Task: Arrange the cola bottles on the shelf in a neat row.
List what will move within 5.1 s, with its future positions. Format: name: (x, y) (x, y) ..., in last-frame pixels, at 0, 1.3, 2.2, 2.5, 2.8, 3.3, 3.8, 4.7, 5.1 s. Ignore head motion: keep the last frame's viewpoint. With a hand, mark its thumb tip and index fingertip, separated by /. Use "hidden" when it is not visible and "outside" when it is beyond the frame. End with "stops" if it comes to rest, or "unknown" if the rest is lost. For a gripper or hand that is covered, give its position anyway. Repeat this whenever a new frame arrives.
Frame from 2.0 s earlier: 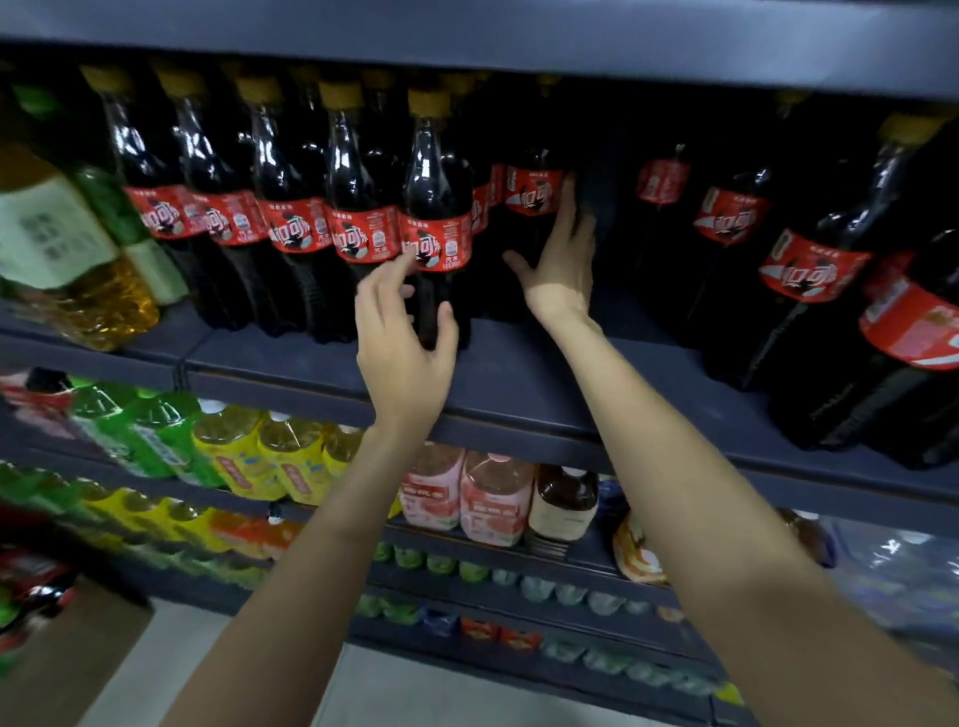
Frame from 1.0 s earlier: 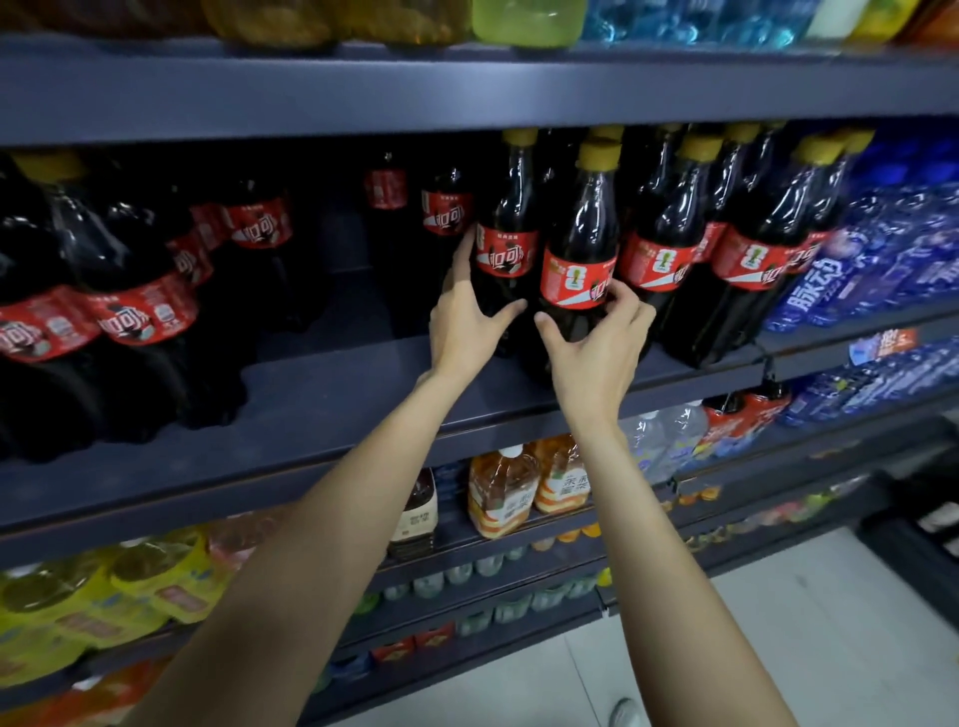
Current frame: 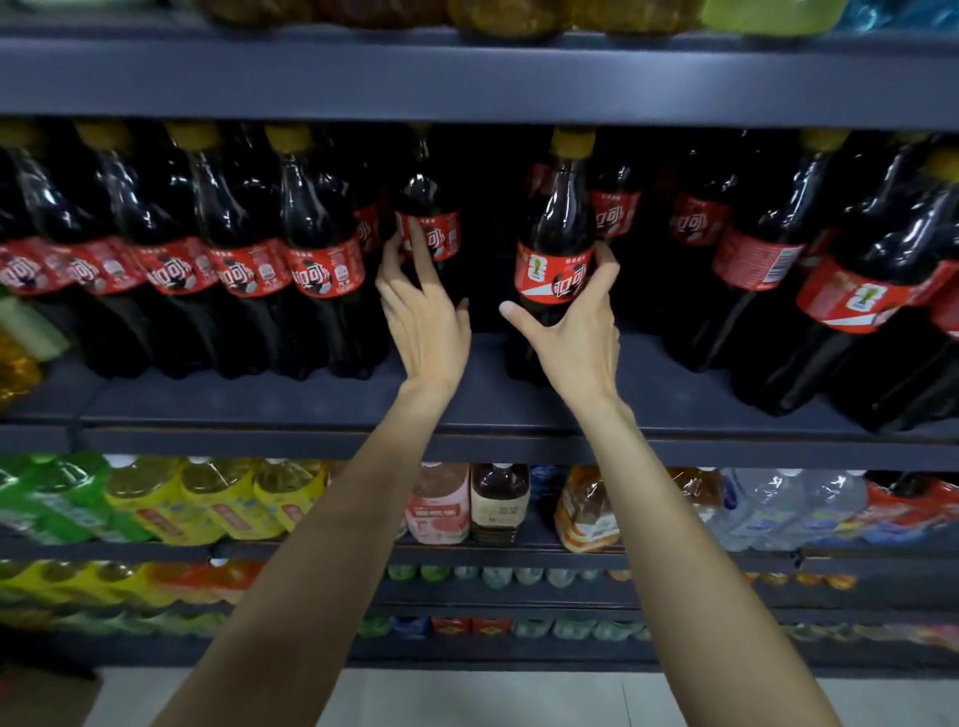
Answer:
cola bottle with red label: (551, 276) (401, 268) stops
cola bottle with red label: (538, 181) (538, 181) (542, 185) (520, 204) (501, 188) (486, 186) (481, 185) hidden hidden
cola bottle with red label: (611, 214) (611, 214) (608, 212) (605, 216) (593, 216) (587, 214) (543, 214) (483, 205) (483, 205)
left hand: (465, 302)/(403, 229) (363, 334)/(333, 287) (546, 236)/(508, 179) (537, 245)/(482, 194) (509, 235)/(473, 194) (503, 265)/(475, 196) (509, 278)/(481, 230) (534, 315)/(535, 288) (725, 319)/(691, 245)
right hand: (506, 303)/(589, 246) (395, 318)/(454, 245) (573, 243)/(648, 183) (575, 245)/(645, 183) (559, 246)/(630, 184) (557, 246)/(622, 183) (515, 250)/(576, 186) (579, 278)/(578, 256) (831, 339)/(902, 315)

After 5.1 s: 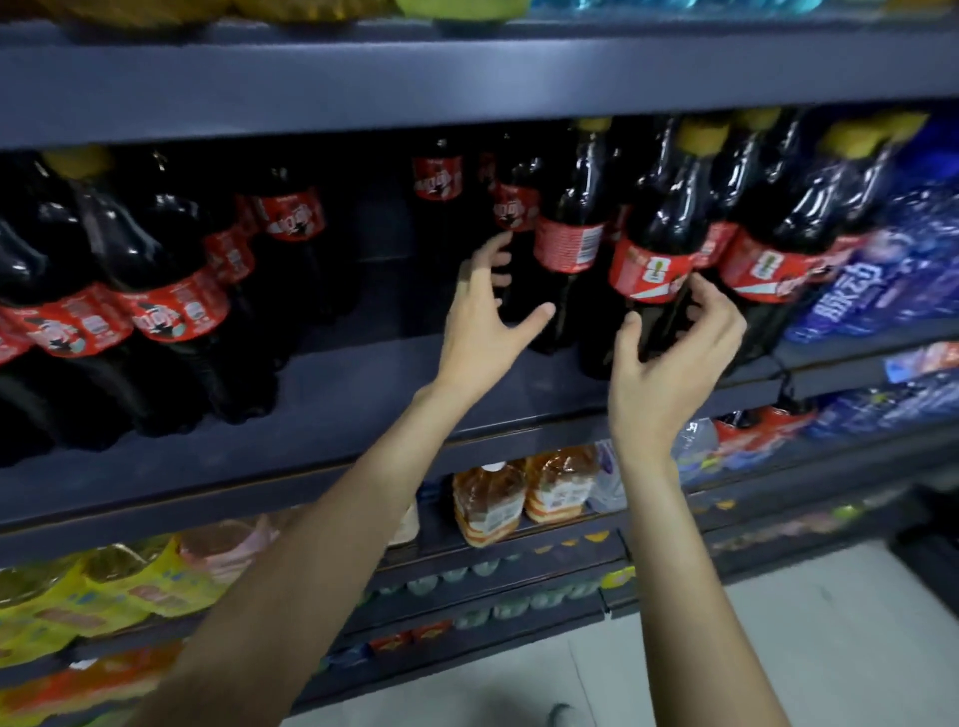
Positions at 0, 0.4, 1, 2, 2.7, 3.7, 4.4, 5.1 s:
cola bottle with red label: (568, 244) (565, 244) (557, 247) (349, 252) (295, 252) (308, 244) stops
cola bottle with red label: (652, 271) (648, 271) (645, 272) (453, 257) (379, 272) (265, 295) stops
left hand: (550, 305)/(507, 235) (597, 281)/(523, 224) (595, 287)/(514, 223) (390, 299)/(301, 232) (324, 310)/(257, 248) (287, 367)/(139, 314) (297, 367)/(162, 323) (437, 242)/(380, 194)
right hand: (638, 313)/(691, 281) (620, 313)/(696, 244) (614, 316)/(680, 238) (420, 301)/(482, 218) (347, 316)/(416, 230) (249, 340)/(305, 240) (286, 361)/(320, 254) (484, 258)/(560, 187)

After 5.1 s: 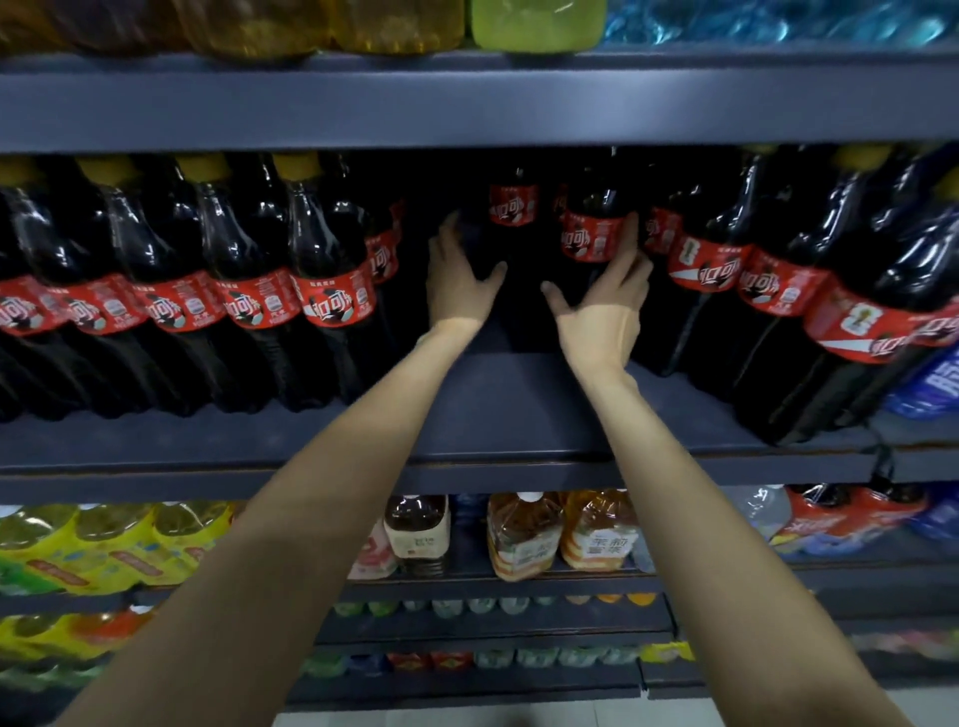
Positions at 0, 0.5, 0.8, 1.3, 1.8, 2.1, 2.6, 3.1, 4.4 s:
cola bottle with red label: (512, 205) (501, 207) (431, 208) (433, 204) hidden hidden hidden hidden hidden
cola bottle with red label: (592, 237) (584, 235) (553, 236) (537, 242) (430, 232) (432, 226) (433, 225) (433, 225) hidden
cola bottle with red label: (707, 264) (707, 264) (707, 264) (707, 264) (707, 264) (707, 264) (707, 264) (705, 266) (439, 260)
cola bottle with red label: (865, 322) (865, 322) (865, 322) (865, 322) (865, 322) (865, 322) (865, 322) (862, 328) (538, 296)
left hand: (503, 265)/(455, 215) (504, 265)/(464, 212) (455, 261)/(401, 222) (468, 280)/(412, 237) (351, 333)/(320, 283) (352, 348)/(315, 295) (564, 303)/(551, 267) (714, 312)/(665, 247) (465, 340)/(410, 272)
right hand: (546, 284)/(631, 220) (553, 283)/(628, 203) (527, 284)/(591, 205) (513, 293)/(577, 207) (424, 283)/(467, 207) (427, 288)/(467, 211) (661, 315)/(667, 285) (836, 361)/(890, 326) (508, 332)/(567, 291)

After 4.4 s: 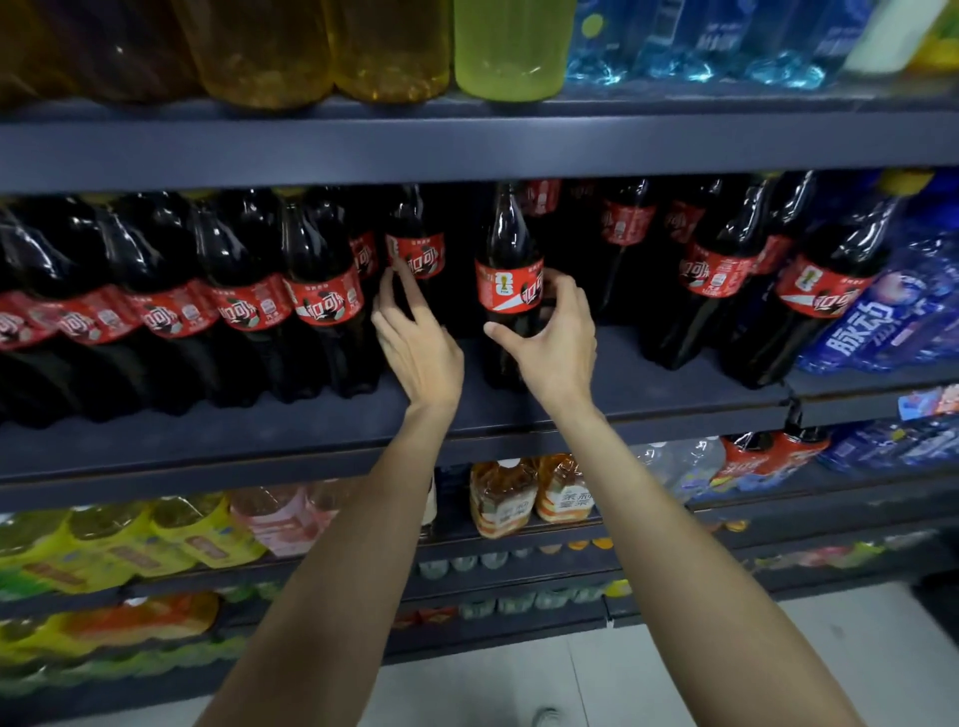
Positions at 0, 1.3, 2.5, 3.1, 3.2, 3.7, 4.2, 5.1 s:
cola bottle with red label: (509, 286) (400, 288) (391, 287) stops
cola bottle with red label: (539, 196) (539, 196) (540, 194) (467, 198) (464, 197) (463, 193) (475, 198) (475, 198)
cola bottle with red label: (626, 223) (626, 223) (626, 224) (552, 222) (554, 222) (520, 196) stops
cola bottle with red label: hidden hidden (605, 206) (605, 206) (605, 206) (605, 206) (605, 206) (574, 229)
cola bottle with red label: (715, 271) (715, 271) (715, 271) (715, 271) (715, 271) (715, 271) (715, 271) (684, 267)
left hand: (444, 328)/(391, 268) (366, 374)/(308, 303) (547, 240)/(508, 191) (482, 243)/(436, 199) (490, 262)/(441, 206) (475, 257)/(448, 204) (533, 264)/(525, 223) (583, 260)/(531, 210)
right hand: (487, 322)/(537, 282) (387, 343)/(433, 279) (581, 258)/(662, 208) (522, 266)/(582, 192) (517, 268)/(580, 197) (495, 241)/(549, 172) (583, 277)/(581, 246) (648, 291)/(724, 248)

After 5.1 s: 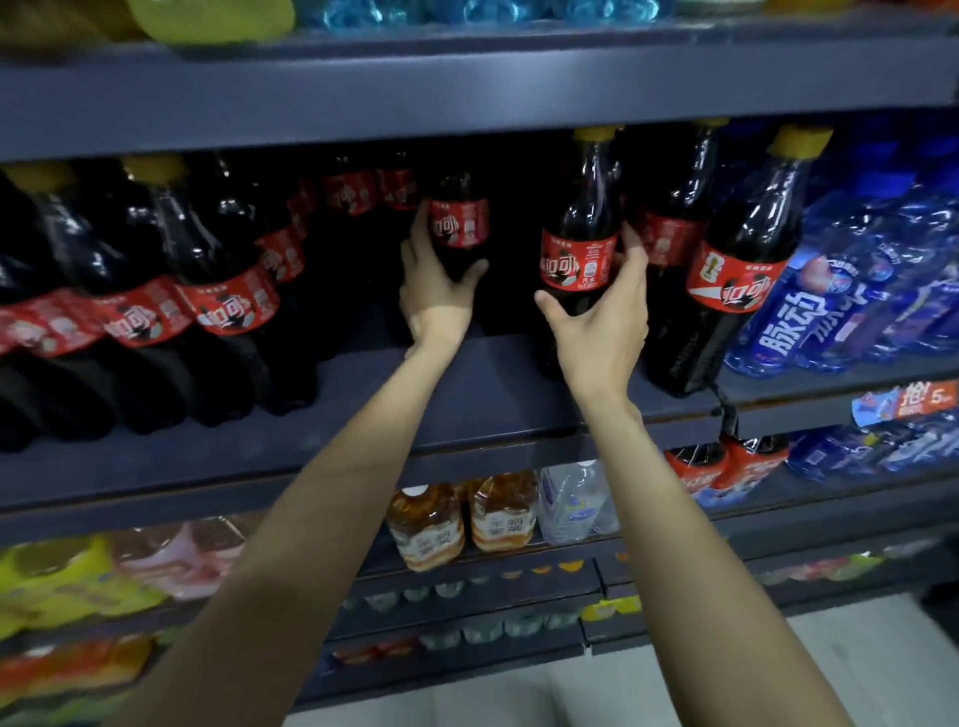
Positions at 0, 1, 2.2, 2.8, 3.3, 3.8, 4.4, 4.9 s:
cola bottle with red label: (458, 223) (347, 218) (350, 216) (350, 216) hidden hidden hidden hidden
cola bottle with red label: (577, 261) (410, 214) (410, 214) (410, 214) (410, 214) hidden hidden hidden
cola bottle with red label: (670, 238) (670, 238) (662, 240) (482, 282) (350, 258) (339, 250) stops
cola bottle with red label: (734, 279) (734, 279) (726, 285) (638, 284) (475, 239) (419, 241) (410, 243) (410, 243)
left hand: (482, 259)/(419, 205) (377, 299)/(337, 221) (672, 284)/(618, 220) (522, 313)/(426, 264) (393, 277)/(302, 246) (371, 321)/(324, 245) (433, 325)/(401, 277) (542, 246)/(512, 207)
right hand: (541, 290)/(623, 237) (400, 253)/(435, 200) (687, 307)/(787, 247) (609, 311)/(673, 241) (438, 264)/(501, 197) (380, 262)/(448, 205) (469, 301)/(488, 246) (573, 244)/(641, 185)

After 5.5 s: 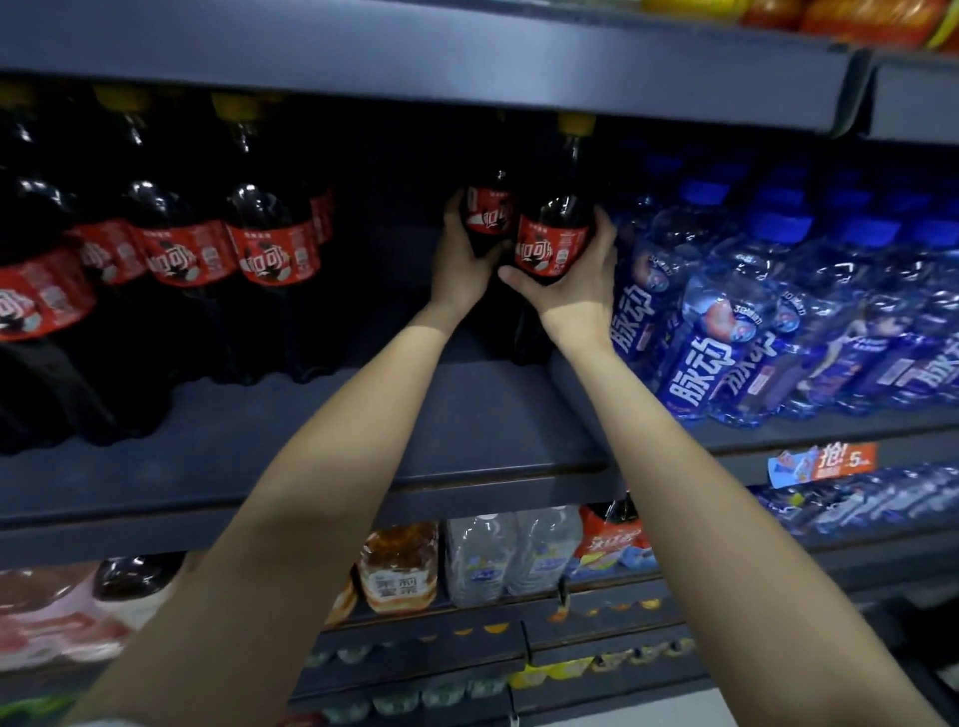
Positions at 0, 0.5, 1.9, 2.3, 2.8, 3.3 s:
cola bottle with red label: (490, 211) (237, 304) (151, 298) (138, 300) (147, 299) (150, 297)
cola bottle with red label: (548, 247) (392, 278) (234, 296) (234, 297) (232, 302) (241, 298)
left hand: (508, 249)/(461, 202) (283, 347)/(173, 281) (204, 377)/(95, 295) (176, 398)/(91, 310) (170, 390)/(92, 293) (180, 390)/(92, 296)
right hand: (500, 273)/(584, 216) (360, 320)/(418, 269) (222, 349)/(302, 259) (220, 355)/(305, 266) (221, 351)/(293, 283) (231, 347)/(305, 275)

